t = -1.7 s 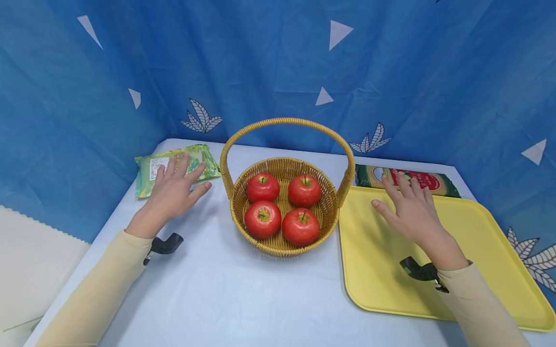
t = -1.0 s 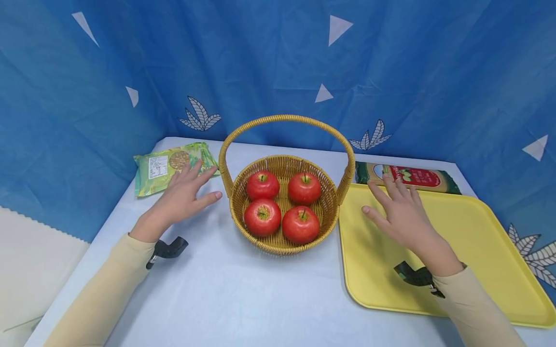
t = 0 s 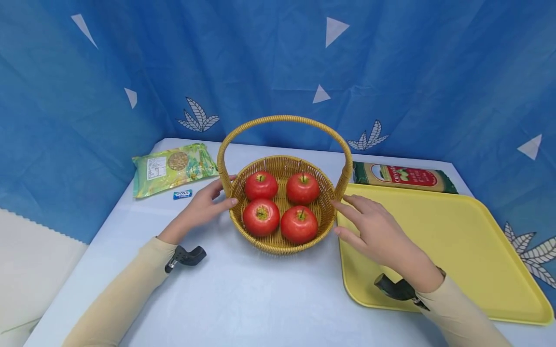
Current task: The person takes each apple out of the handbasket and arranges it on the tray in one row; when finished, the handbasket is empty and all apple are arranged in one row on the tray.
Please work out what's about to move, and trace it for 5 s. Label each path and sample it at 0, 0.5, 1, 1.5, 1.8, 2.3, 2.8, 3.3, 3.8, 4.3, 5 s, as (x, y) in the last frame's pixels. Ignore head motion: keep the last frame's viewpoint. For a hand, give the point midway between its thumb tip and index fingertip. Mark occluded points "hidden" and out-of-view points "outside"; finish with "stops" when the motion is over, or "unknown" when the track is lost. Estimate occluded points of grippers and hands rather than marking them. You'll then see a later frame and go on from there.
right hand: (335, 217) (319, 216) (299, 217) (297, 216) (293, 220) (293, 225) (293, 229) (293, 229) (296, 226) stops

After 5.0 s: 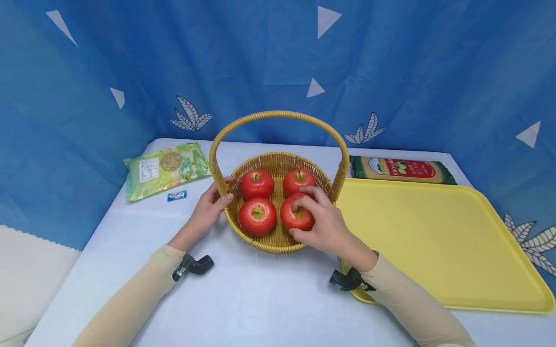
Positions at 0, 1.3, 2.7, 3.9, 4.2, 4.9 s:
red apple: (298, 213) (298, 213) (367, 197) (360, 205) stops
right hand: (292, 221) (292, 219) (367, 195) (359, 203) (360, 199) (363, 193)

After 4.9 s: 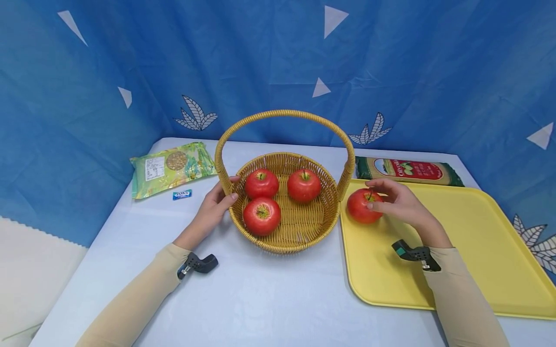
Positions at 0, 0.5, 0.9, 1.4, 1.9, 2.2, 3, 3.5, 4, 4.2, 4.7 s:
right hand: (368, 194) (384, 190) (347, 212) (291, 214) (261, 214) (259, 220) (261, 226) (258, 227) (261, 229) (263, 230) (270, 226)

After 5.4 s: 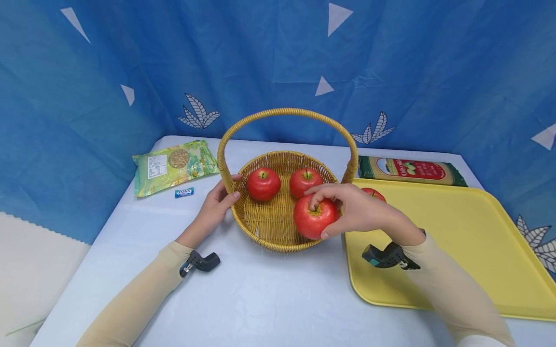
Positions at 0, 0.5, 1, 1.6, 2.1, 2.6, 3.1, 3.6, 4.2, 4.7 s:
red apple: (315, 217) (365, 221) (406, 211) (417, 208) (407, 212) stops
right hand: (318, 225) (370, 229) (412, 216) (423, 211) (412, 215) (413, 214) (413, 213) (414, 209) (421, 200) (385, 202)

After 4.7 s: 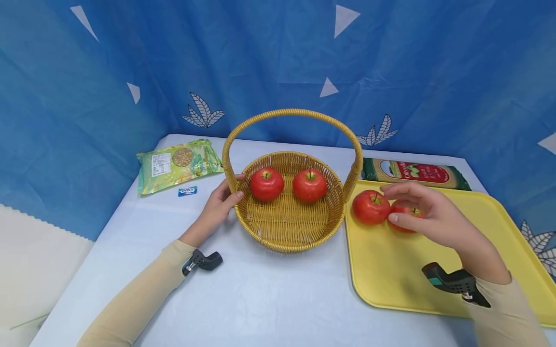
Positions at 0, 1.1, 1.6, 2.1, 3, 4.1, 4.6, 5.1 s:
red apple: (309, 186) (308, 185) (303, 187) (302, 189) (298, 194) (298, 196) (307, 200) (337, 211)
right hand: (389, 204) (302, 174) (301, 179) (299, 184) (294, 194) (293, 196) (303, 202) (334, 216)

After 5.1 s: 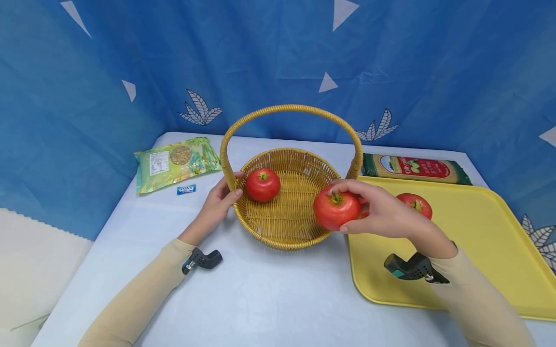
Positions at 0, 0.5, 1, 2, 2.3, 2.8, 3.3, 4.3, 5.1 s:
red apple: (337, 208) (372, 212) (419, 207) (456, 201) (455, 208) (450, 212) stops
right hand: (334, 214) (375, 217) (423, 211) (465, 201) (465, 204) (458, 209) (455, 210) (456, 210) (459, 206)

